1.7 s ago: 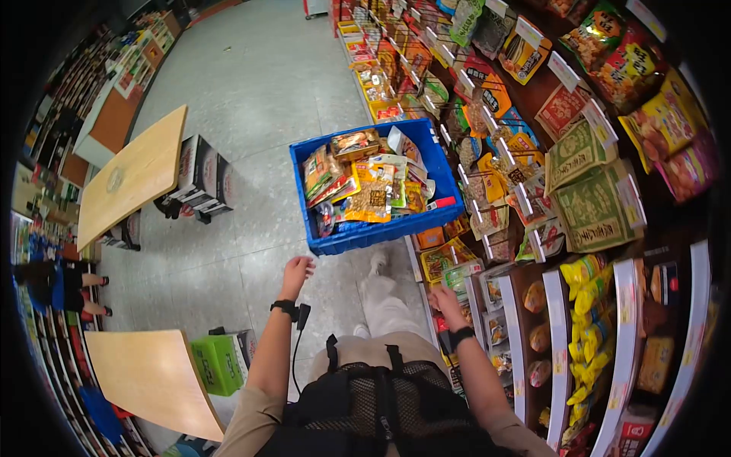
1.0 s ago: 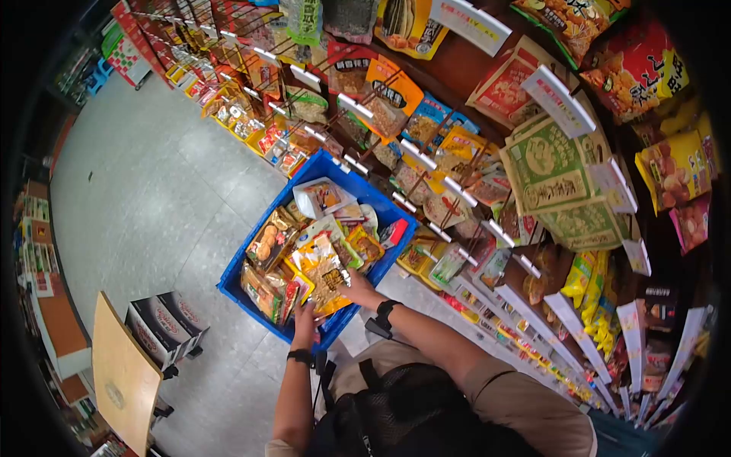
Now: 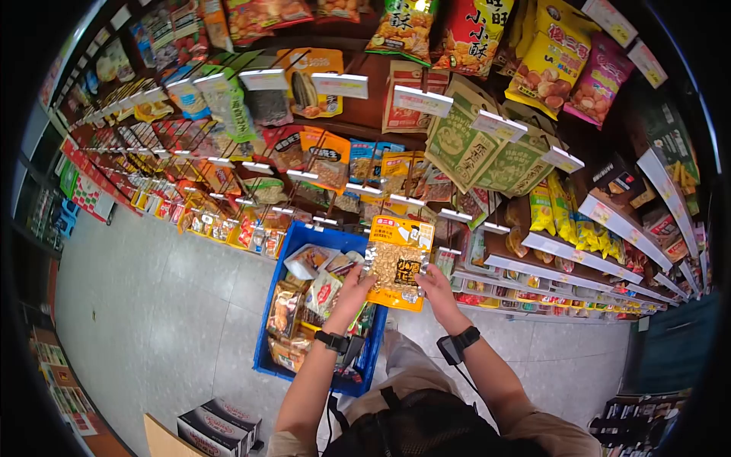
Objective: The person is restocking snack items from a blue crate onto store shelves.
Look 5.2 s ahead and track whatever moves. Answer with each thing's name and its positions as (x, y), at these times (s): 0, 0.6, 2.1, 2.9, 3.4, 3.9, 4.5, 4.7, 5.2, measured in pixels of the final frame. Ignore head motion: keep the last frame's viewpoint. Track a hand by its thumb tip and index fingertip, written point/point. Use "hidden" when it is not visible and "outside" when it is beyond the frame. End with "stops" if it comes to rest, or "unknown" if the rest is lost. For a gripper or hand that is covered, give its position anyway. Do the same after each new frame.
yellow bag of shelled seeds: (399, 263) (400, 248) (384, 210) stops
green and white snack bag: (324, 292) (324, 292) (340, 309) (334, 302) (371, 348) (441, 307) (470, 257) stops
left hand: (374, 274)/(369, 262) (389, 250)/(387, 242) (338, 335)/(339, 335) (348, 356)/(348, 351) (355, 367)/(366, 357) (443, 319)/(442, 316) (480, 248)/(478, 248) stops
right hand: (418, 274)/(418, 266) (427, 244)/(427, 236) (356, 315)/(357, 300) (358, 304)/(364, 297) (405, 381)/(401, 375) (477, 308)/(473, 297) (512, 234)/(510, 235) (504, 230)/(505, 229) (500, 234)/(500, 235)

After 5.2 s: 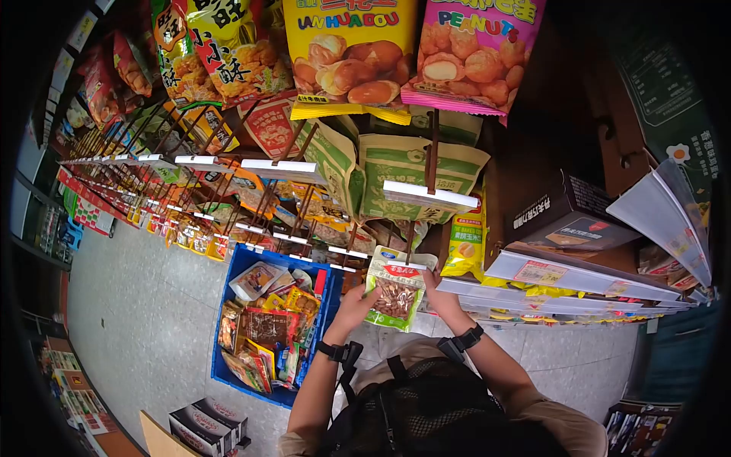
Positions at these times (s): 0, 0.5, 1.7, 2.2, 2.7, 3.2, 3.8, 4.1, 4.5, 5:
green and white snack bag: (396, 289) (396, 288) (415, 232) stops
red packet of brown jerky: (267, 327) (267, 327) (267, 327) (267, 327) (259, 352) (291, 430) outside (201, 426) (155, 404) (126, 349)
left hand: (379, 288)/(380, 288) (378, 280)/(380, 281) (323, 331)/(325, 326) (269, 391)/(273, 387) (249, 397)/(263, 395) (264, 432)/(272, 427) outside unknown
right hand: (421, 271)/(426, 270) (425, 269)/(428, 261) (419, 292)/(421, 287) (282, 335)/(288, 324) (263, 360)/(263, 352) outside/(302, 440) outside (189, 431)/(190, 426) (141, 406)/(142, 401) (112, 347)/(114, 343)

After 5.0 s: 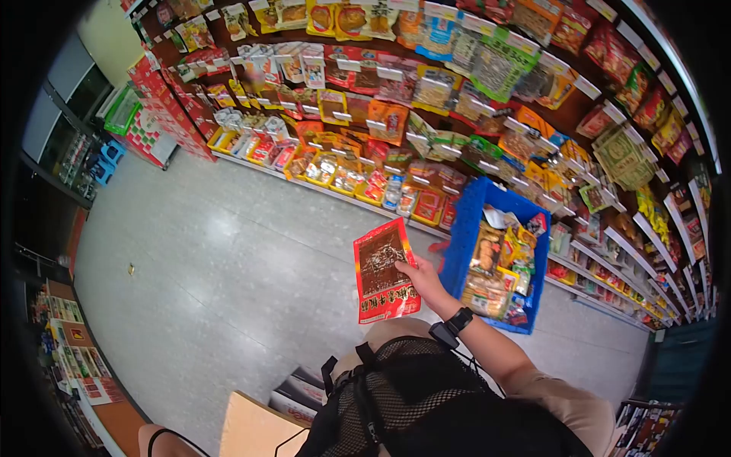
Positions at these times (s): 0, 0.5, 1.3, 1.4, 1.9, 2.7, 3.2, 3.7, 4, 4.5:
red packet of brown jerky: (386, 272) (266, 191) (181, 168) (184, 158) (167, 123) (148, 106) (149, 99) (154, 87) (171, 90) (188, 103)
left hand: outside (69, 294)/(65, 275) (73, 190)/(75, 190) (99, 160)/(101, 162) (151, 115)/(154, 116) (137, 105)/(140, 107) (137, 100)/(142, 100) (148, 80)/(152, 81) (163, 85)/(167, 87) (186, 95)/(187, 97)
right hand: (398, 261)/(393, 256) (261, 172)/(260, 172) (174, 152)/(178, 144) (177, 145)/(181, 136) (165, 103)/(167, 104) (147, 92)/(150, 89) (150, 92)/(154, 90) (155, 79)/(158, 76) (170, 85)/(174, 83) (190, 94)/(193, 98)

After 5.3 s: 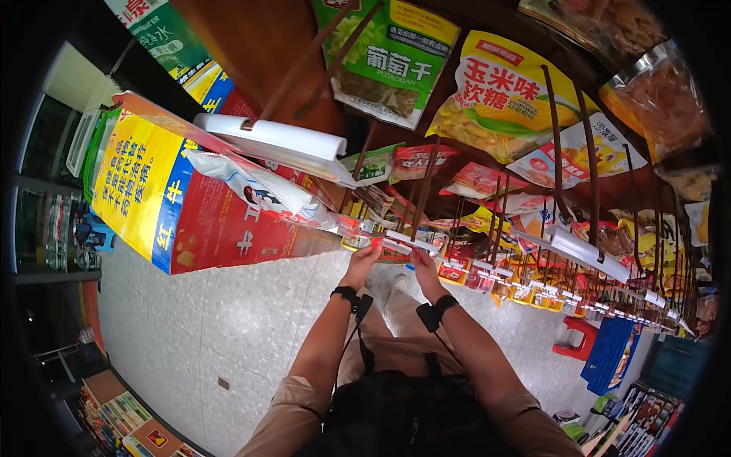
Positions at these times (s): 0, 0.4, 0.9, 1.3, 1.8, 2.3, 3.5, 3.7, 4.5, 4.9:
red packet of brown jerky: (393, 250) (393, 250) (396, 238) (410, 217) (422, 213) hidden hidden hidden hidden hidden
left hand: (379, 243)/(385, 242) (374, 237)/(378, 237) (381, 232)/(384, 231) (391, 214)/(398, 211) (408, 203)/(419, 199) (424, 225)/(432, 217) (565, 315)/(562, 314) (575, 312)/(573, 311) (623, 352)/(620, 352) (636, 358)/(635, 356)
right hand: (411, 249)/(408, 249) (412, 242)/(409, 237) (417, 237)/(418, 232) (427, 212)/(426, 208) (451, 268)/(435, 268) (453, 418)/(449, 417) (519, 427)/(516, 425) (542, 422)/(539, 420) (606, 403)/(604, 401) (626, 392)/(624, 390)

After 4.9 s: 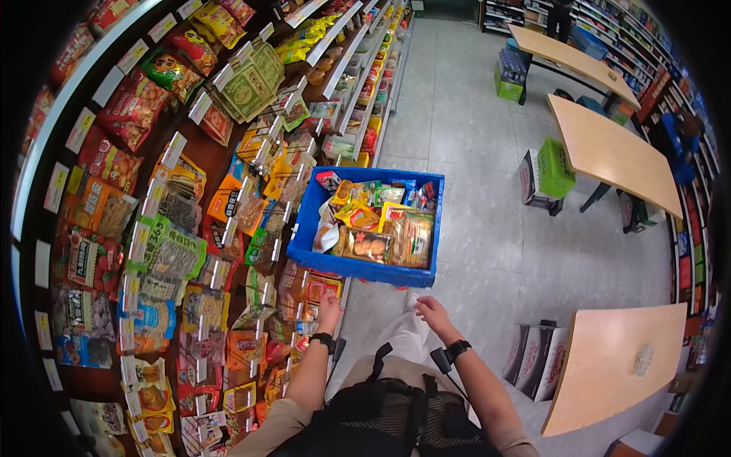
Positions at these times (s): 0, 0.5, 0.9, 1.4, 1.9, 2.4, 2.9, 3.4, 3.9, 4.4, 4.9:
gold cookie pack: (368, 246) (373, 250) (379, 238) (432, 118) (444, 66) (440, 22) (448, 11) outside outside outside outside
left hand: (338, 293)/(336, 292) (350, 245)/(338, 238) (370, 215)/(355, 212) (464, 71)/(434, 57) (467, 37)/(444, 31) outside outside outside outside outside outside
right hand: (418, 299)/(417, 297) (385, 252)/(390, 234) (402, 208)/(402, 211) (470, 105)/(458, 113) (473, 51)/(464, 54) (459, 9)/(456, 6) (463, 1)/(459, 1) outside outside outside outside

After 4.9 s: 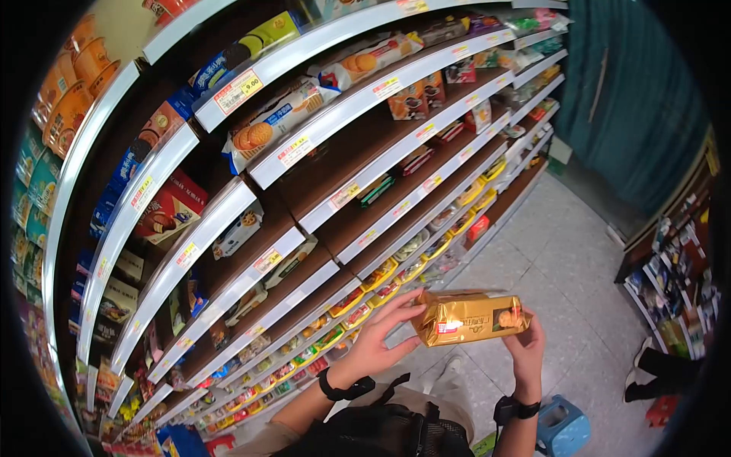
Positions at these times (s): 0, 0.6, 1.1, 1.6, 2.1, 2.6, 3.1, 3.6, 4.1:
gold cookie pack: (472, 318) (328, 184) (336, 154) (341, 136) hidden hidden hidden hidden hidden
left hand: (416, 336)/(422, 306) (297, 224)/(289, 200) (286, 184)/(282, 179) (316, 155)/(300, 147) (296, 262)/(291, 258) outside outside outside outside
right hand: (502, 330)/(514, 303) (376, 181)/(372, 156) (339, 141)/(337, 134) (358, 144)/(358, 131) (343, 210)/(334, 207) (405, 326)/(407, 323) (340, 373)/(343, 373) (234, 427)/(236, 429) (214, 441)/(215, 443)

